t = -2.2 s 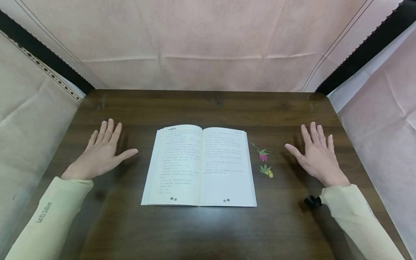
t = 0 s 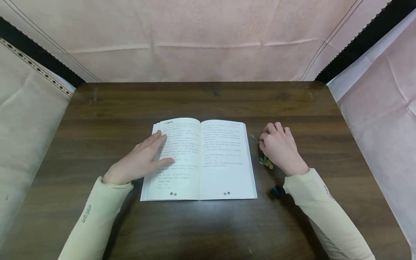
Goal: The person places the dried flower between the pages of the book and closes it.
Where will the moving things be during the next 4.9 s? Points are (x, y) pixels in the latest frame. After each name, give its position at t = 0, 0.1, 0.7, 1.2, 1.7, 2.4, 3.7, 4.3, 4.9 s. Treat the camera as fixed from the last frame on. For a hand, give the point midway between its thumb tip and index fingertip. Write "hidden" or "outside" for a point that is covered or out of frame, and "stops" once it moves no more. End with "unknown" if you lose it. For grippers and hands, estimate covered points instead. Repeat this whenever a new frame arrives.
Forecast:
right hand: (259, 143) (259, 143) (257, 144) (258, 143) (261, 143) (258, 142) (233, 147) (226, 150) (224, 152)

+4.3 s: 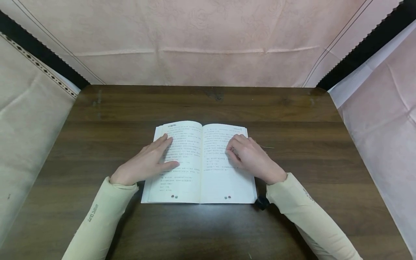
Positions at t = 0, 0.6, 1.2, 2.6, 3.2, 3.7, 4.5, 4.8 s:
right hand: (227, 153) (225, 155) (223, 156) (254, 145) (266, 145) (272, 147) (271, 148) (268, 149)

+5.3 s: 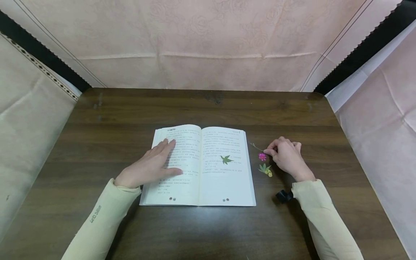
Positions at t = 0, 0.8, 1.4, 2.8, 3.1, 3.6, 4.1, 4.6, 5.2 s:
thin dried flower sprig: (258, 148) (259, 147) (259, 145) (259, 147) (261, 145) (263, 143) (263, 142) (264, 137) (265, 135)
right hand: (265, 153) (266, 154) (265, 154) (267, 155) (269, 154) (271, 149) (271, 148) (269, 144) (270, 141)

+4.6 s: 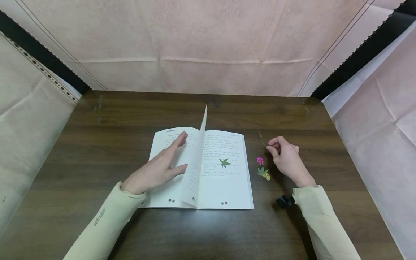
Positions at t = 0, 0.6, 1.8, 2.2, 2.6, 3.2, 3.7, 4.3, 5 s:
thin dried flower sprig: (262, 141) (263, 138) (261, 134) (257, 134) (249, 138) (235, 144) (227, 148) (223, 155) (221, 157)
left hand: (185, 149) (177, 155) (200, 177) stops
right hand: (267, 147) (268, 145) (269, 143) (266, 142) (257, 145) (245, 153) (239, 155) (233, 161) (231, 164)

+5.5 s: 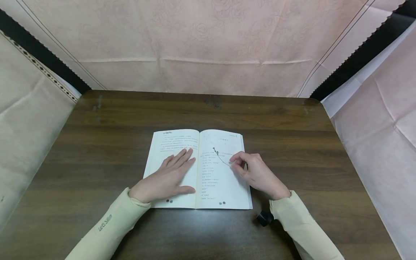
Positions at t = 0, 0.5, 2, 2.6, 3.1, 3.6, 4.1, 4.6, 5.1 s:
right hand: (229, 166) (231, 166) (261, 156) stops

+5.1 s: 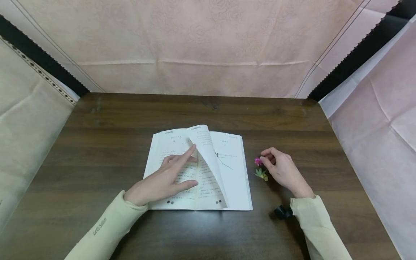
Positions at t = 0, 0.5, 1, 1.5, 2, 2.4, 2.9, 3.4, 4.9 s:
left hand: (195, 165) (194, 167) (200, 180) (200, 180) (188, 167) (180, 164) unknown
right hand: (259, 158) (261, 161) (260, 169) (260, 172) (262, 172) (262, 173) stops

